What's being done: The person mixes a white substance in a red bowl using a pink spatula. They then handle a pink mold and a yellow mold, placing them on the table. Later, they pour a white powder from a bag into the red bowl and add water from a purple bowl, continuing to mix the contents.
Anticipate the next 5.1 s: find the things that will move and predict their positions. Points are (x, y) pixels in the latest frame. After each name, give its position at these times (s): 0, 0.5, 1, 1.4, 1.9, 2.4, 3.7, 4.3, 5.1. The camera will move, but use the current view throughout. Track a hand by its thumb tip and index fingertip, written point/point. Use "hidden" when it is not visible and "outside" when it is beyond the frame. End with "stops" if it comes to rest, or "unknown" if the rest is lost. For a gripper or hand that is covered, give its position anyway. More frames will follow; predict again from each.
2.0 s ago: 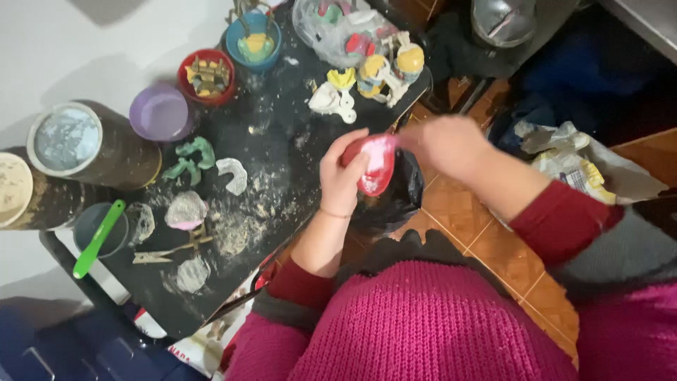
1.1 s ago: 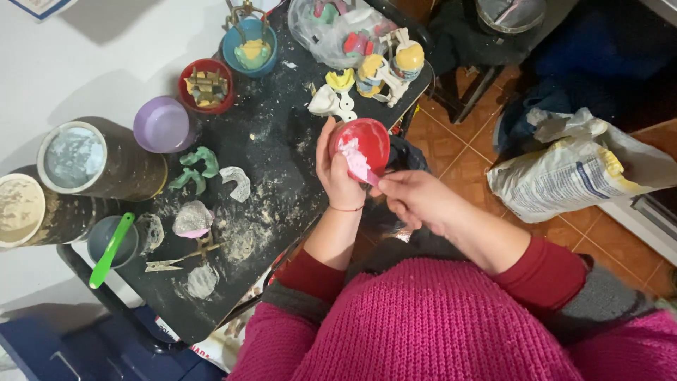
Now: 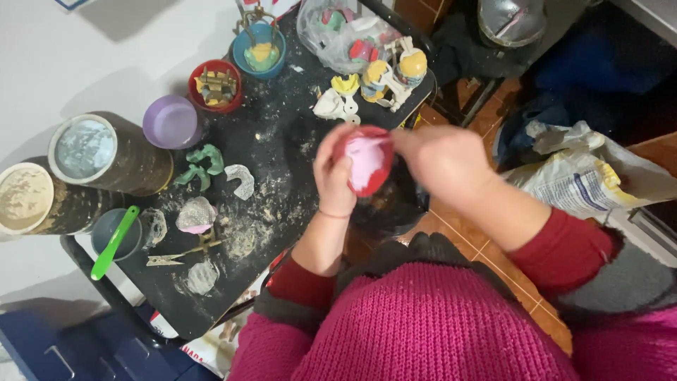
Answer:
red mixing bowl: (366, 161) (373, 155) (377, 154) (364, 148) (365, 145) (374, 144) (368, 153) (374, 157) (373, 151)
pink spatula: (383, 141) (394, 134) (399, 133) (371, 177) (364, 177) (394, 145) (372, 176) (415, 157) (442, 147)
left hand: (349, 158)/(348, 128) (370, 152)/(366, 126) (360, 143)/(357, 125) (347, 150)/(344, 122) (352, 148)/(341, 112) (361, 149)/(358, 116) (347, 153)/(338, 129) (345, 138)/(367, 129) (350, 133)/(361, 120)
right hand: (404, 148)/(395, 140) (416, 143)/(410, 126) (425, 143)/(419, 130) (388, 183)/(378, 188) (383, 200)/(363, 171) (407, 162)/(396, 139) (384, 190)/(379, 187) (450, 172)/(428, 157) (468, 158)/(458, 158)

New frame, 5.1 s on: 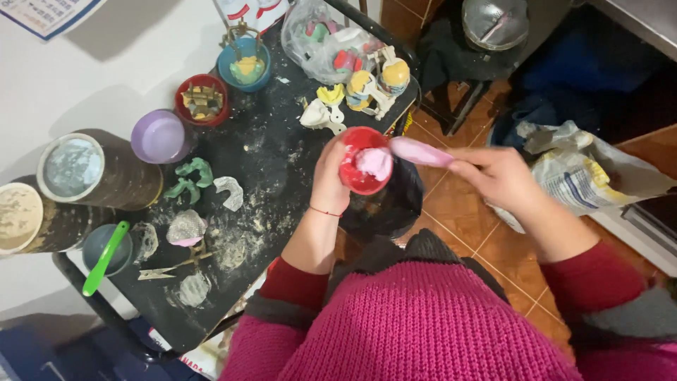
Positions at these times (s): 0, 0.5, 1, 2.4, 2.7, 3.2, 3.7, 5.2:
red mixing bowl: (364, 161) (379, 162) (378, 156) (375, 137) (376, 139) (345, 165) (308, 194) (299, 200)
pink spatula: (432, 156) (400, 141) (400, 149) (392, 129) (396, 112) (354, 185) (343, 191) (315, 149)
U-shaped metal impression tray: (231, 192) (231, 192) (231, 192) (231, 192) (231, 192) (231, 192) (231, 192) (283, 224)
left hand: (341, 144)/(352, 131) (365, 172)/(366, 127) (355, 153)/(362, 117) (359, 129)/(357, 99) (368, 136)/(364, 104) (311, 167)/(319, 126) (285, 199)/(285, 182) (255, 245)/(258, 235)
right hand: (458, 166)/(449, 165) (426, 146)/(408, 131) (434, 164)/(415, 137) (420, 157)/(413, 142) (429, 119)/(423, 100) (369, 198)/(359, 196) (347, 197)/(341, 208) (310, 204)/(327, 194)

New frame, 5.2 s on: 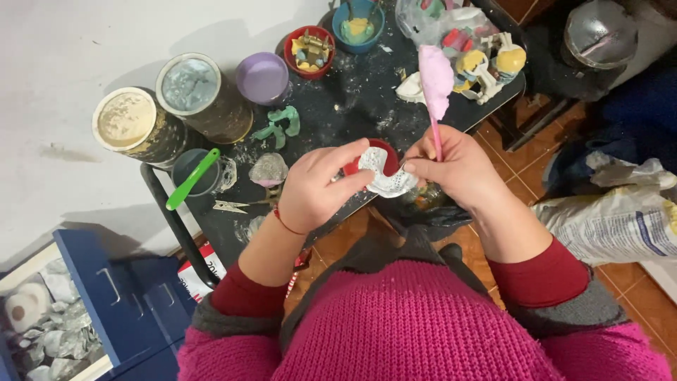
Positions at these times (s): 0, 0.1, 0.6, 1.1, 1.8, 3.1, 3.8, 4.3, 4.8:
pink spatula: (436, 111) (448, 107) (473, 117) (468, 122) (402, 166) (393, 153) (380, 154) (395, 146) (427, 136)
U-shaped metal impression tray: (383, 176) (383, 165) (389, 157) (379, 149) (369, 155) (364, 148) (366, 158) (368, 184) (360, 181)
left hand: (359, 186)/(370, 175) (362, 177)/(371, 162) (407, 187)/(367, 118) (398, 178)/(363, 112) (393, 187)/(364, 126) (386, 183)/(357, 116) (384, 193)/(360, 118) (382, 227)/(378, 139) (376, 224)/(365, 141)
right hand: (410, 165)/(432, 159) (410, 162)/(435, 155) (415, 160)/(442, 161) (458, 154)/(462, 145) (414, 190)/(411, 160) (436, 160)/(408, 145) (437, 150)/(399, 145) (425, 148)/(406, 140) (468, 138)/(444, 129)

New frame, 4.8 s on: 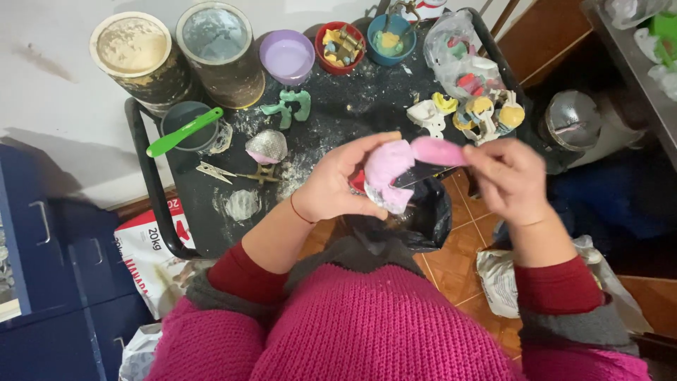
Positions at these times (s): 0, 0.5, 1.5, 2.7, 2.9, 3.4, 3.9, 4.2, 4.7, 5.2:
pink spatula: (446, 153) (409, 146) (429, 160) (435, 164) (444, 150) (413, 174) (451, 148) (390, 155) (394, 163) (399, 171)
U-shaped metal impression tray: (386, 176) (377, 141) (361, 145) (366, 142) (400, 179) (383, 172) (397, 183) (361, 148) (390, 184) (417, 183)
left hand: (385, 223)/(398, 140) (381, 168)/(375, 104) (364, 170)/(362, 107) (371, 170)/(364, 107) (395, 214)/(412, 140) (379, 211)/(393, 139) (394, 223)/(411, 152) (368, 186)/(364, 116) (386, 225)/(395, 143) (412, 226)/(428, 146)
right hand: (482, 165)/(467, 151) (443, 175)/(432, 150) (452, 187)/(442, 169) (440, 197)/(440, 177) (439, 181)/(438, 159) (422, 201)/(419, 180) (449, 184)/(443, 154) (411, 180)/(410, 158) (403, 236)/(435, 135) (429, 226)/(475, 140)

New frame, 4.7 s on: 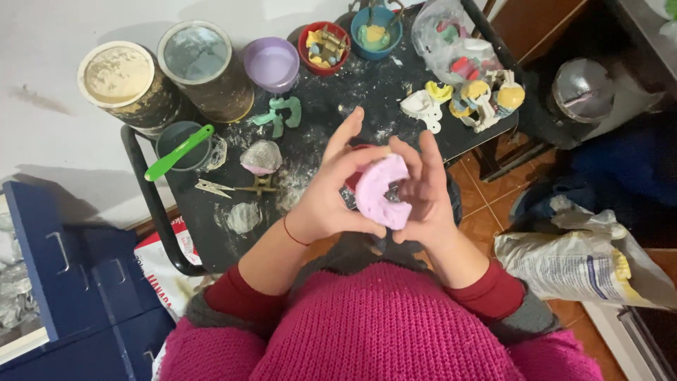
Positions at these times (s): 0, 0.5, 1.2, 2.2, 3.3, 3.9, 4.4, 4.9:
U-shaped metal impression tray: (381, 192) (409, 187) (607, 188) (648, 202) (636, 211) (517, 117) (425, 143) (415, 144)
yellow dental model on brass articulator: (373, 32) (373, 32) (373, 32) (393, 13) (391, 13) (417, 113) (387, 143) (382, 146)
left hand: (381, 234)/(381, 150) (409, 231)/(416, 148) (399, 61)/(395, 30) (400, 13)/outside (401, 13)/(390, 2) (382, 77)/(401, 79) (356, 128)/(371, 113) (361, 132)/(373, 114)
right hand: (398, 244)/(424, 136) (424, 232)/(467, 136) (636, 223)/(639, 181) outside (652, 241)/(674, 206) (495, 161)/(568, 59) (428, 185)/(415, 97) (418, 187)/(408, 108)

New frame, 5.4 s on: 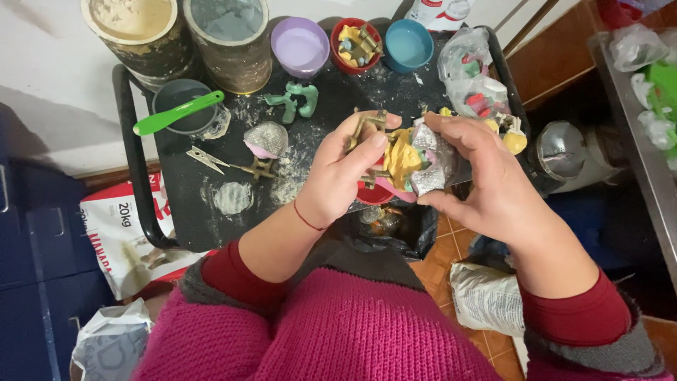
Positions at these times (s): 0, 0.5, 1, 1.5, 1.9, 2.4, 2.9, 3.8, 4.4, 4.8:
U-shaped metal impression tray: (434, 159) (429, 160) (424, 160) (425, 189) (430, 183) (422, 172) (420, 174) (384, 169) (395, 153) (407, 140)
yellow dental model on brass articulator: (396, 155) (394, 156) (391, 154) (390, 172) (404, 184) (417, 189) (416, 193) (381, 188) (382, 170) (387, 160)
left hand: (381, 138)/(395, 123) (382, 141)/(396, 122) (378, 139)/(392, 117) (357, 112)/(372, 127) (328, 110)/(389, 123) (371, 139)/(392, 139) (373, 135)/(396, 131) (369, 138)/(396, 126) (349, 124)/(376, 119) (351, 121)/(357, 111)
right hand: (421, 204)/(441, 126) (416, 204)/(439, 130) (416, 200)/(434, 122) (406, 201)/(464, 145) (421, 199)/(482, 167) (425, 208)/(515, 147) (427, 213)/(516, 155) (436, 269)/(525, 223) (412, 250)/(516, 206) (404, 231)/(508, 195)

